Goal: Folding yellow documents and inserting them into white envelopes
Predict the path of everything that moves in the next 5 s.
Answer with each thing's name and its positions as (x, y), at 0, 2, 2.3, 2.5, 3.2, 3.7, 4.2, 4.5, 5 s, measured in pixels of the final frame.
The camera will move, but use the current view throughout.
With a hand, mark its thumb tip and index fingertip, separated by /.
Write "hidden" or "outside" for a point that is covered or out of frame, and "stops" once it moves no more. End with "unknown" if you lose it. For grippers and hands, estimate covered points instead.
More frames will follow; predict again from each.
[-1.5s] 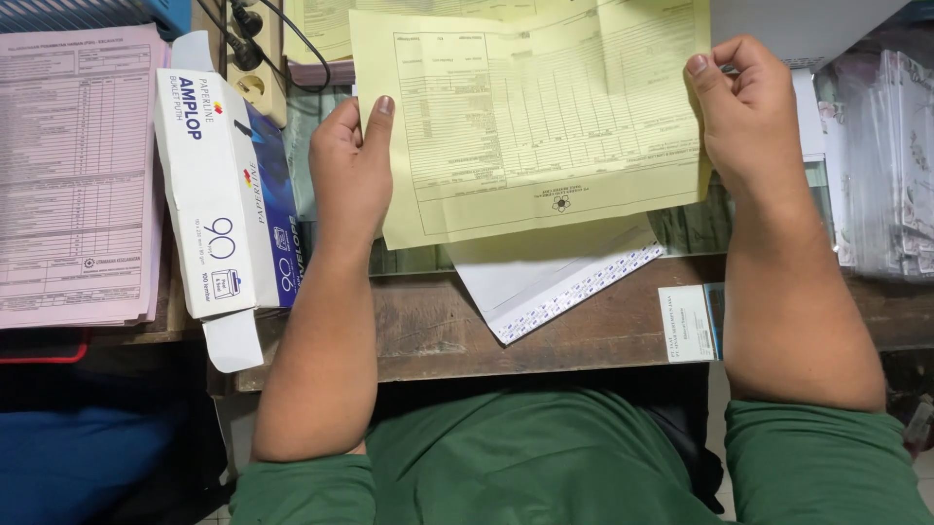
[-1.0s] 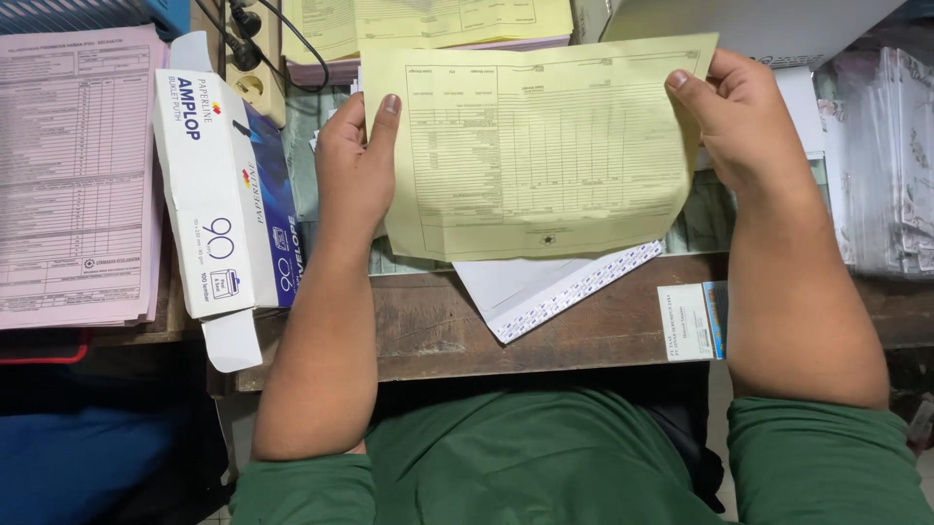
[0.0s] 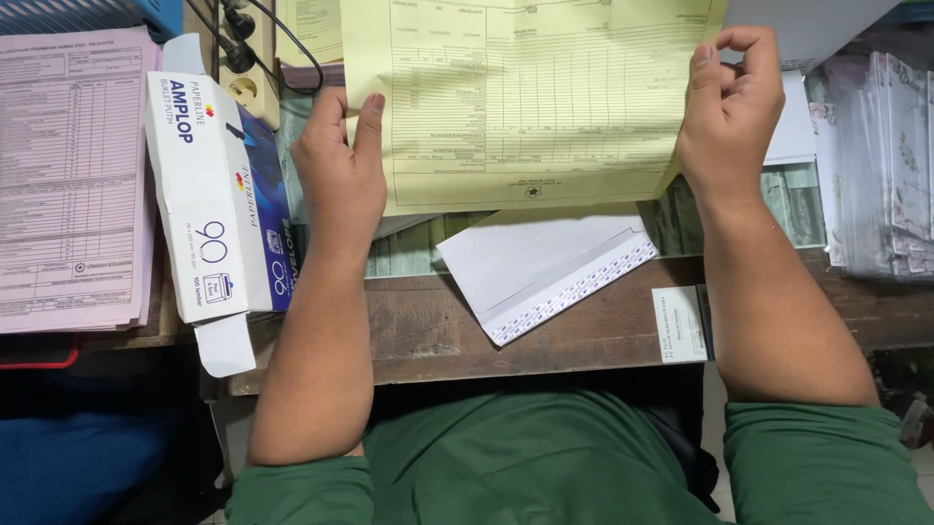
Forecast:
yellow printed form: (525, 90) hidden (396, 27) (415, 25) stops
white envelope: (544, 267) (544, 267) (544, 267) (544, 267) (544, 267) (562, 247) (721, 123) (723, 126) (723, 108)
left hand: (375, 96)/(364, 133) (444, 152)/(422, 102) (444, 151)/(425, 100) (445, 151)/(424, 99) (502, 196)/(486, 160) (520, 234)/(504, 194) (518, 202)/(520, 159) (527, 211)/(529, 170) (528, 217)/(531, 182)

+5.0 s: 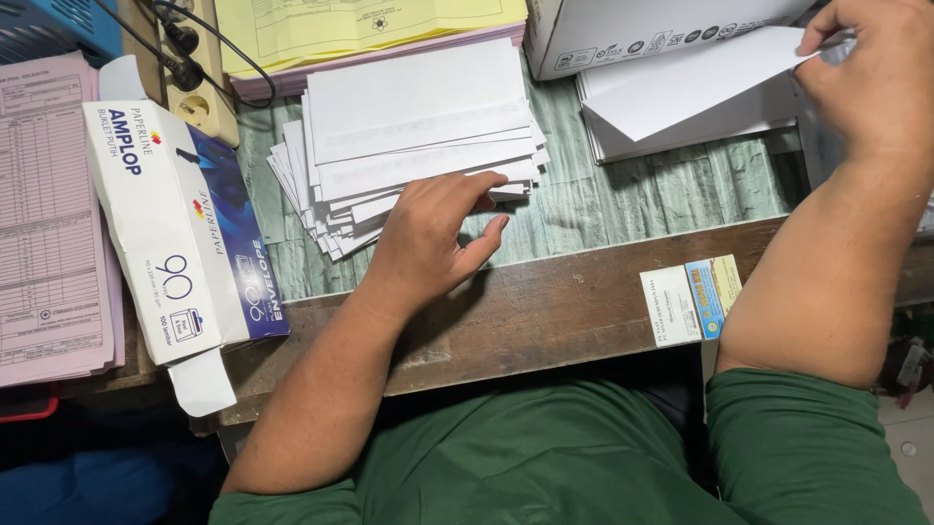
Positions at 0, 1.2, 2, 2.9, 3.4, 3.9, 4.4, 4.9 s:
white envelope: (698, 80) (688, 97) stops
white envelope: (416, 99) (416, 99) (416, 99) (512, 103) (462, 132) (479, 125) (494, 119) (515, 109)
left hand: (503, 220)/(502, 183) (500, 215)/(499, 185) (429, 166)/(425, 118) (521, 228)/(516, 208) (484, 189)/(484, 155) (485, 208)/(426, 120) (476, 196)/(378, 95) (486, 212)/(403, 109)
right hand: (821, 63)/(805, 53) (623, 123)/(637, 63) (721, 50)/(765, 17) (531, 199)/(521, 164) (526, 169)/(531, 157) (514, 181)/(511, 177) (526, 200)/(524, 188) (529, 174)/(528, 151)

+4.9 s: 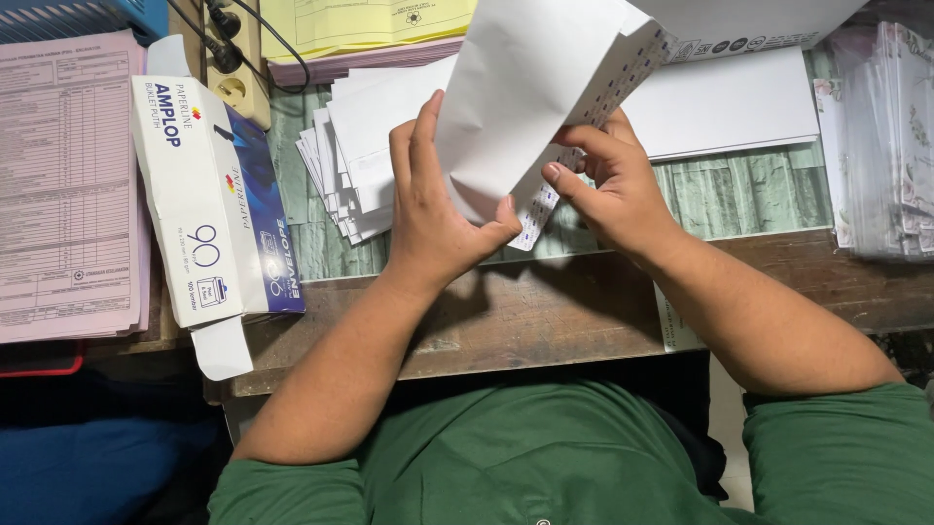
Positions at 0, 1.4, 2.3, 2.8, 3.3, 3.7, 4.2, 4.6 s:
white envelope: (540, 105) (514, 137) (501, 116) (511, 129) (520, 132) (509, 132) (478, 126) (557, 95)
folded yellow printed form: hidden (583, 130) (564, 113) (556, 168) (560, 168) (570, 135) (634, 110) (515, 184)
left hand: (505, 202)/(433, 96) (477, 160)/(499, 137) (482, 169)/(426, 101) (482, 168)/(466, 129) (491, 167)/(472, 126) (453, 148)/(459, 142) (425, 143)/(394, 119) (516, 185)/(525, 173)
right hand: (550, 169)/(550, 146) (576, 125)/(577, 140) (571, 160)/(555, 90) (557, 183)/(559, 120) (550, 173)/(535, 162) (572, 170)/(559, 167) (665, 90)/(634, 78) (573, 172)/(542, 148)

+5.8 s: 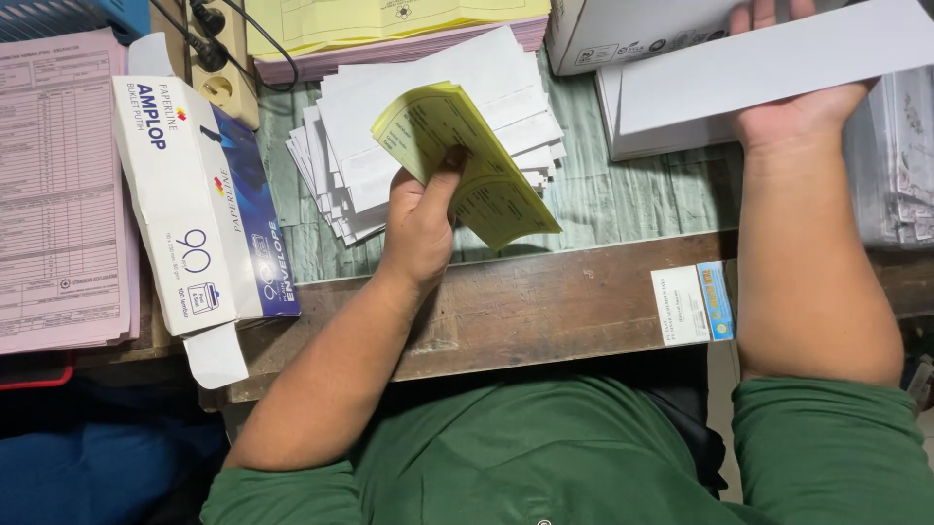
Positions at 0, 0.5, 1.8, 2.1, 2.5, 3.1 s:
white envelope: (773, 64) (769, 68) (697, 96) stops
folded yellow printed form: (467, 165) (465, 167) (470, 172) (493, 177) (500, 192) (503, 203)
left hand: (455, 159)/(474, 142) (452, 164)/(476, 182) (462, 158)/(479, 143) (479, 169)/(481, 149) (493, 189)/(475, 174) (521, 221)/(518, 179)
right hand: (874, 23)/outside outside/(914, 0) (666, 115)/(675, 86) (636, 100)/(629, 76) (548, 210)/(548, 164) (542, 197)/(553, 183)

